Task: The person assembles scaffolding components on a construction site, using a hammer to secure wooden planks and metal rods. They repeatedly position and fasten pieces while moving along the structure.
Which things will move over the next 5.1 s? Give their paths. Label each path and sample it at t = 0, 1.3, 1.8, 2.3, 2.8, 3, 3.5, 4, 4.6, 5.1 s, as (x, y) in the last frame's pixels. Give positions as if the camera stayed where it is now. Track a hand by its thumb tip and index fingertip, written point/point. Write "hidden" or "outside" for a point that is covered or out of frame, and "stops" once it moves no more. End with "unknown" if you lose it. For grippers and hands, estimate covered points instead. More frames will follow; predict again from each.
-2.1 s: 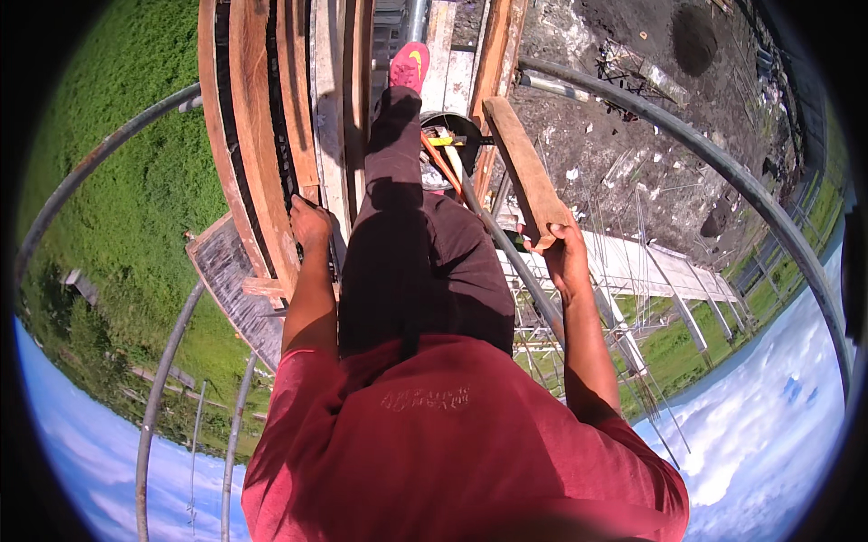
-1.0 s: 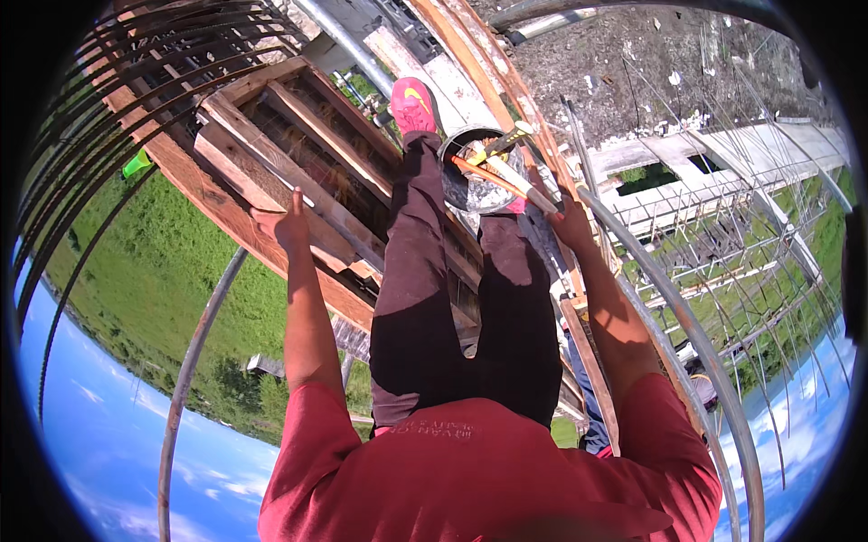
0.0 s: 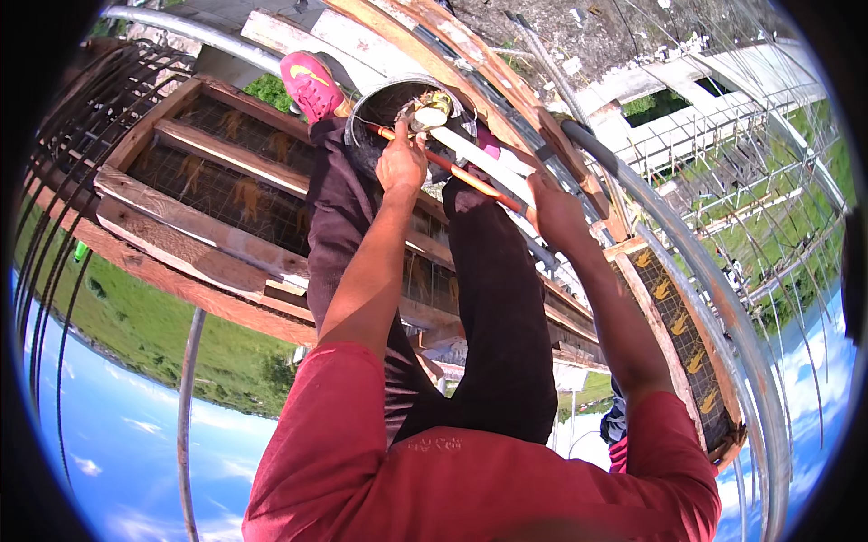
claw hammer with wooden handle: (477, 156) (501, 206) (487, 207) (490, 221) (461, 209) (460, 210) (443, 201) (391, 136) (292, 101) (337, 68)
short wooden block with nails: (180, 249) (180, 249) (180, 249) (180, 249) (180, 249) (180, 249) (184, 229) (186, 205) (160, 216) (162, 218)
left hand: (424, 138)/(407, 126) (398, 106)/(397, 108) (387, 110)/(385, 112) (390, 93)/(388, 107) (381, 94)/(377, 92) (305, 120)/(308, 114) (198, 221)/(188, 238) (189, 228)/(200, 217) (160, 241)/(167, 231) (117, 234)/(117, 221)
right hand: (530, 205)/(534, 185) (567, 264)/(562, 239) (547, 267)/(544, 242) (553, 285)/(553, 248) (530, 278)/(535, 240) (518, 274)/(527, 240) (505, 266)/(513, 228) (454, 226)/(474, 181) (381, 364)/(360, 287) (401, 218)/(395, 183)

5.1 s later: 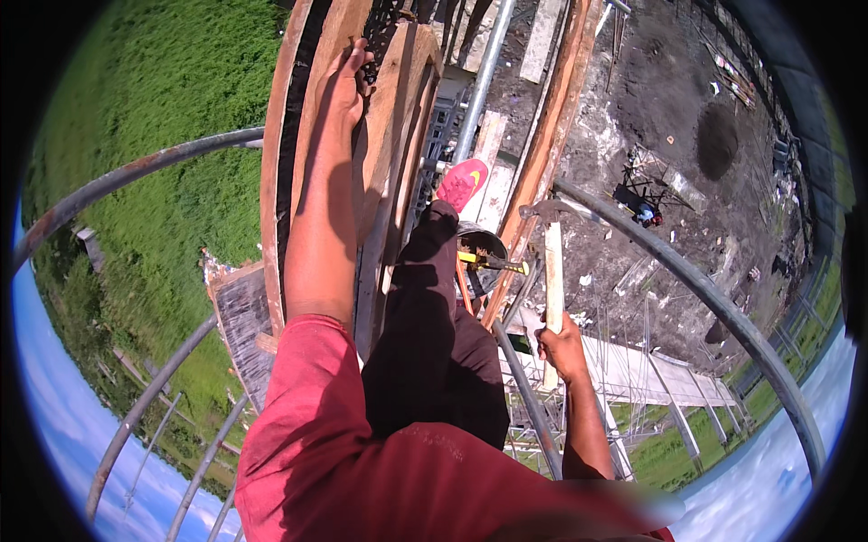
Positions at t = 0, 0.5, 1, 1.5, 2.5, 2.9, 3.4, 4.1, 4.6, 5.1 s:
claw hammer with wooden handle: (553, 271) (554, 206) (518, 96) (478, 89) (457, 95) (465, 106) (483, 72) (509, 105) (452, 113) (549, 228)
short wooden block with nails: (387, 122) (406, 106) (412, 91) (408, 99) (391, 134) (394, 113) (394, 121) (395, 118) (398, 115) (394, 83)
left hand: (360, 52)/(364, 44) (393, 40)/(396, 37) (407, 49)/(402, 41) (401, 50)/(402, 45) (406, 75)/(404, 64) (409, 72)/(405, 61) (407, 134)/(378, 120) (409, 134)/(382, 120) (406, 136)/(378, 122) (408, 102)/(375, 93)
right hand: (540, 333)/(543, 322) (552, 281)/(557, 268) (512, 187)/(519, 162) (496, 162)/(501, 141) (475, 158)/(490, 151) (477, 164)/(496, 158) (484, 164)/(505, 149) (482, 164)/(492, 165) (474, 163)/(486, 158) (542, 275)/(548, 275)

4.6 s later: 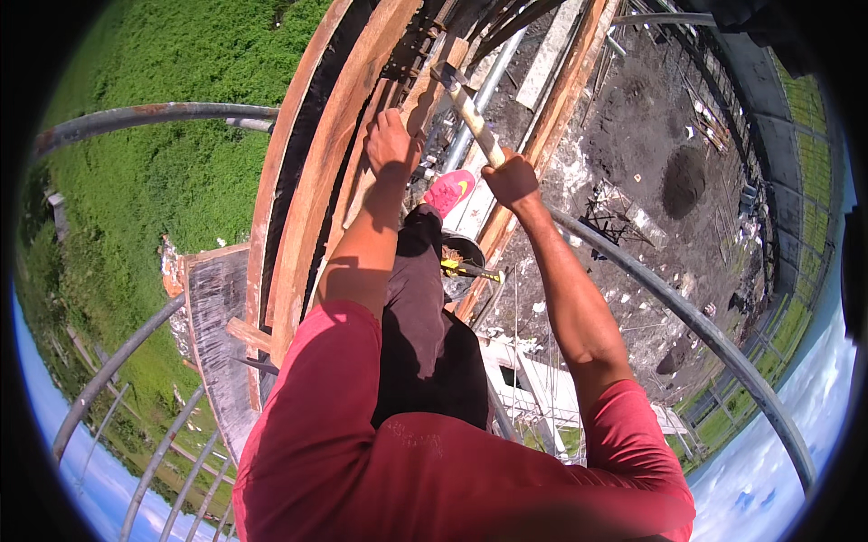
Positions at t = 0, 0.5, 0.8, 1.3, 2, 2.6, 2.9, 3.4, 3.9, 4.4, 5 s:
claw hammer with wooden handle: (472, 119) (535, 236) (530, 243) (495, 219) (434, 217) (436, 199) (447, 221) (433, 210) (411, 207) (501, 240) (523, 285)
short wooden block with nails: (411, 115) (415, 85) (400, 119) (393, 148) (390, 163) (391, 153) (395, 156) (403, 127) (406, 118) (400, 105) (496, 91)
left hand: (417, 135)/(395, 118) (425, 105)/(396, 90) (382, 110)/(380, 109) (374, 156)/(381, 160) (391, 175)/(388, 169) (398, 174)/(389, 163) (403, 194)/(377, 173) (404, 189)/(376, 173) (401, 190)/(375, 174) (372, 198)/(350, 184) (448, 86)/(454, 62)
right hand: (484, 165)/(493, 163) (525, 278)/(529, 279) (523, 286)/(528, 286) (498, 268)/(505, 256) (455, 261)/(465, 248) (457, 258)/(463, 245) (458, 260)/(464, 251) (455, 252)/(465, 237) (441, 258)/(450, 241) (500, 288)/(508, 283) (510, 309)/(510, 308)

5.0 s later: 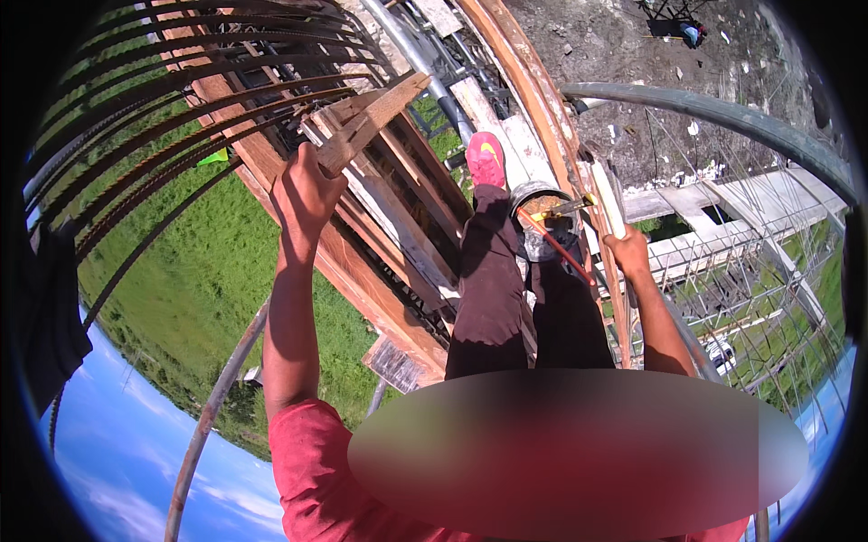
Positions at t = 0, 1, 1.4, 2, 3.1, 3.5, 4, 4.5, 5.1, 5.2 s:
claw hammer with wooden handle: (608, 201) (570, 194) (474, 156) (381, 167) (593, 210) (583, 191) (582, 192) (542, 183) (525, 231) (531, 238)
short wooden block with nails: (369, 122) (361, 97) (361, 96) (367, 96) (358, 99) (352, 97) (358, 97) (346, 93) stops
black bucket of nails and tools: (547, 221) (547, 221) (547, 221) (547, 221) (547, 221) (547, 221) (547, 221) (543, 227) (551, 235) (557, 241)
left hand: (338, 176)/(316, 162) (345, 133)/(330, 107) (347, 140)/(332, 110) (341, 141)/(326, 116) (321, 118)/(297, 105) (314, 113)/(276, 100) (320, 115)/(292, 100) (308, 99)/(283, 91) stops
right hand: (608, 238)/(612, 232) (569, 232)/(575, 230) (464, 168)/(469, 171) (366, 165)/(368, 177) (588, 244)/(597, 234) (571, 213)/(579, 207) (573, 222)/(586, 210) (541, 220)/(544, 205) (532, 265)/(532, 253) (537, 277)/(539, 266)

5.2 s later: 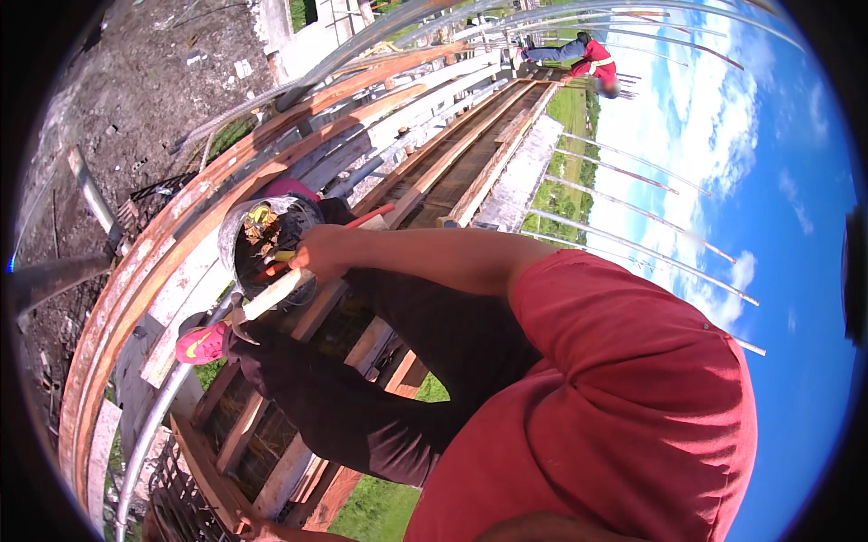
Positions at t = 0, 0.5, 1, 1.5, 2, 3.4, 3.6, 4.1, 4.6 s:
claw hammer with wooden handle: (273, 294) (340, 187) (382, 149) (358, 161) (352, 148) hidden hidden hidden (195, 437)
short wooden block with nails: (209, 472) (210, 474) (213, 476) (211, 475) (208, 479) (215, 487) (215, 491) (214, 494) (215, 499)
black bucket of nails and tools: (270, 245) (333, 170) (369, 159) (355, 169) (346, 169) (319, 200) stops
left hand: (231, 507)/(235, 523) (231, 510)/(234, 524) (239, 517)/(243, 532) (247, 515)/(247, 533) (243, 506)/(239, 522) (235, 500)/(228, 514) (238, 499)/(231, 515) (248, 498)/(238, 511) (251, 498)/(238, 515)
right hand: (320, 274)/(305, 267) (392, 202)/(383, 186) (416, 171)/(410, 157) (392, 171)/(385, 162) (382, 161)/(370, 150) unknown

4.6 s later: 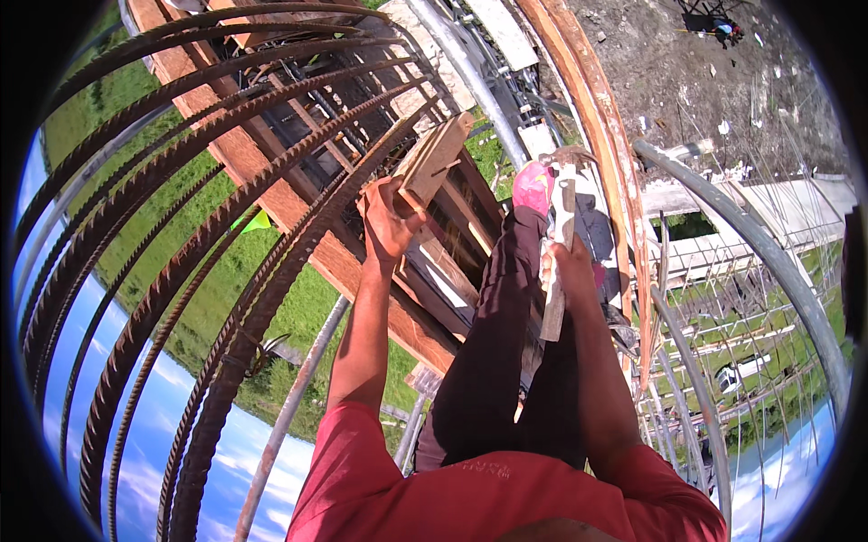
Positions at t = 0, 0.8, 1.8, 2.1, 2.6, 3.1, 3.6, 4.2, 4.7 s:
claw hammer with wooden handle: (562, 230) (477, 203) (466, 217) (481, 223) (506, 236) (497, 236) (561, 222) (653, 247) (624, 231)
left hand: (424, 218)/(396, 180) (435, 152)/(419, 137) (437, 180)/(415, 173) (441, 178)/(420, 169) (439, 175)/(423, 170) (440, 168)/(425, 168) stops
right hand: (552, 243)/(553, 240) (464, 215)/(464, 219) (459, 205)/(456, 212) (471, 214)/(469, 222) (495, 270)/(497, 268) (484, 262)/(484, 267) (549, 239)/(542, 245) (633, 223)/(613, 231) (576, 222)/(563, 234)

